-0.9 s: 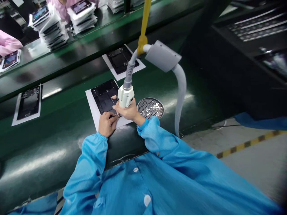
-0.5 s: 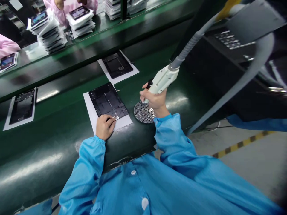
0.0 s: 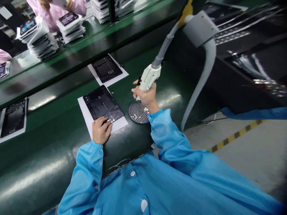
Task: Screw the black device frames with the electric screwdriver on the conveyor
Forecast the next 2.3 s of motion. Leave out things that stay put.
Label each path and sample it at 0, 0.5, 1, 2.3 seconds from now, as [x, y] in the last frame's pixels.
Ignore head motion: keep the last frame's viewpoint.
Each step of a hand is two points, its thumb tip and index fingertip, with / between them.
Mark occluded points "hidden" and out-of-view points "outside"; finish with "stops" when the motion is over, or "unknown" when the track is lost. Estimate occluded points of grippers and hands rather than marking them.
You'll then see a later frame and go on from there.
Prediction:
white electric screwdriver: [148, 79] [147, 79] [147, 80] [108, 107]
right hand: [132, 89]/[134, 85] [131, 90]/[134, 86] [132, 90]/[133, 85] [99, 118]/[98, 112]

